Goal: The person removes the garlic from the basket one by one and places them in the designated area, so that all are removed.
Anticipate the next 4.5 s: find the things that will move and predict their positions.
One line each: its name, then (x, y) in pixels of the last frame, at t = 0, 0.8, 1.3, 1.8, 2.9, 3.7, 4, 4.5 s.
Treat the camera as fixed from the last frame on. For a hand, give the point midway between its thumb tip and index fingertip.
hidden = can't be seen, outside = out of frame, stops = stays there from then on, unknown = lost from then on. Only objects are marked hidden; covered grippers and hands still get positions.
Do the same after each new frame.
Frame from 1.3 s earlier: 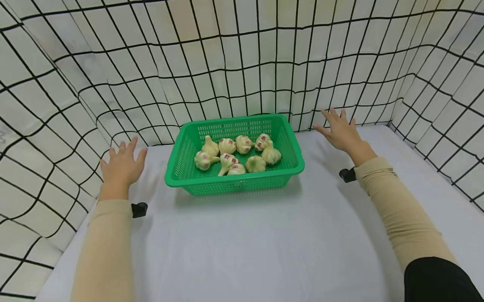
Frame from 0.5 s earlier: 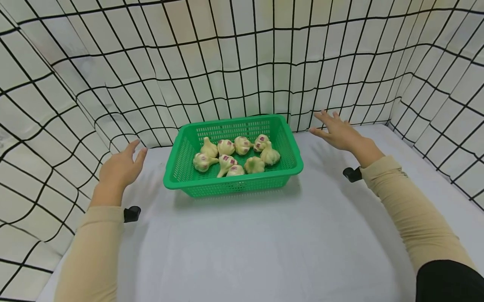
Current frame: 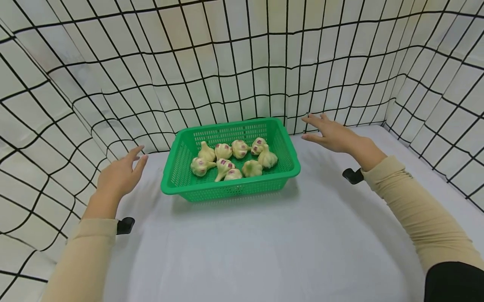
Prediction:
left hand: (138, 149) (150, 158) (159, 162) (162, 165) stops
right hand: (292, 129) (278, 139) (262, 144) (250, 149) (248, 159) (253, 153) (255, 157) (255, 159)

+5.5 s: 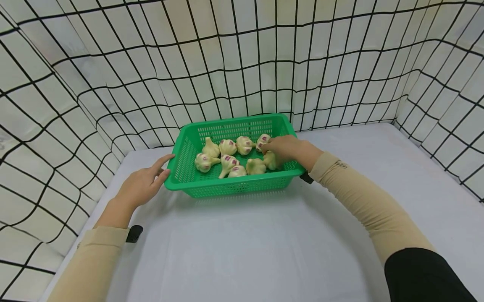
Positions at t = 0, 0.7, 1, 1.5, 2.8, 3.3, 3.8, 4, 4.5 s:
white garlic bulb: (271, 159) (271, 157) (270, 155) (271, 151) (298, 138) (317, 133) (331, 130) (336, 131) (348, 130)
right hand: (261, 161) (259, 158) (257, 157) (259, 153) (288, 139) (306, 133) (319, 129) (323, 129) (335, 127)

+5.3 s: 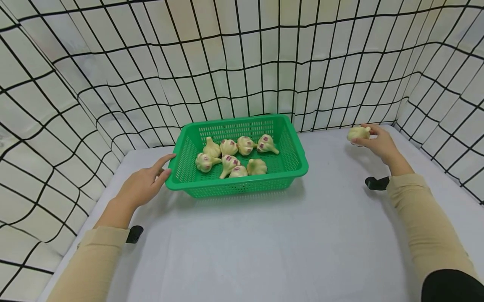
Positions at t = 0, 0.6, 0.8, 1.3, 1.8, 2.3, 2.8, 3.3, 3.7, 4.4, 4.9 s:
white garlic bulb: (358, 135) (359, 142) (358, 143) (353, 143) stops
right hand: (346, 131) (348, 138) (348, 139) (344, 138) (345, 138) (349, 140) (354, 136) (346, 128) (330, 127) (283, 137) (258, 149)

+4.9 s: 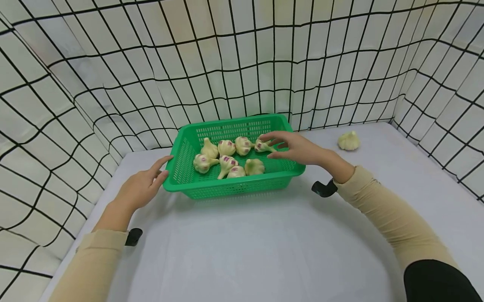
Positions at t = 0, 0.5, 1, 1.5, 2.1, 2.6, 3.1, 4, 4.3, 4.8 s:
white garlic bulb: (254, 167) (254, 167) (254, 167) (254, 167) (253, 167) (253, 167) (255, 167) (259, 161) (260, 155) (266, 148)
right hand: (255, 148) (244, 154) (242, 162) (244, 166) (243, 167) (243, 168) (245, 169) (248, 162) (249, 158) (256, 151)

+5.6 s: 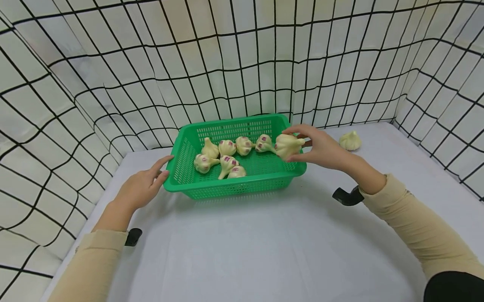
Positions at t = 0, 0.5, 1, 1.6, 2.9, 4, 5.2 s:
white garlic bulb: (287, 146) (304, 147) (327, 143) (352, 137) (383, 136) (375, 137) (372, 141)
right hand: (276, 148) (293, 148) (315, 145) (341, 137) (371, 132) (364, 135) (363, 137)

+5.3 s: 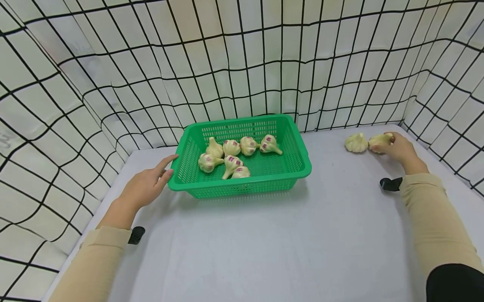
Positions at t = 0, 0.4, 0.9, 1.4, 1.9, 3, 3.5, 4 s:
right hand: (371, 138) (373, 137) (378, 137) (389, 129) (376, 116) (312, 130) (283, 140) (254, 144)

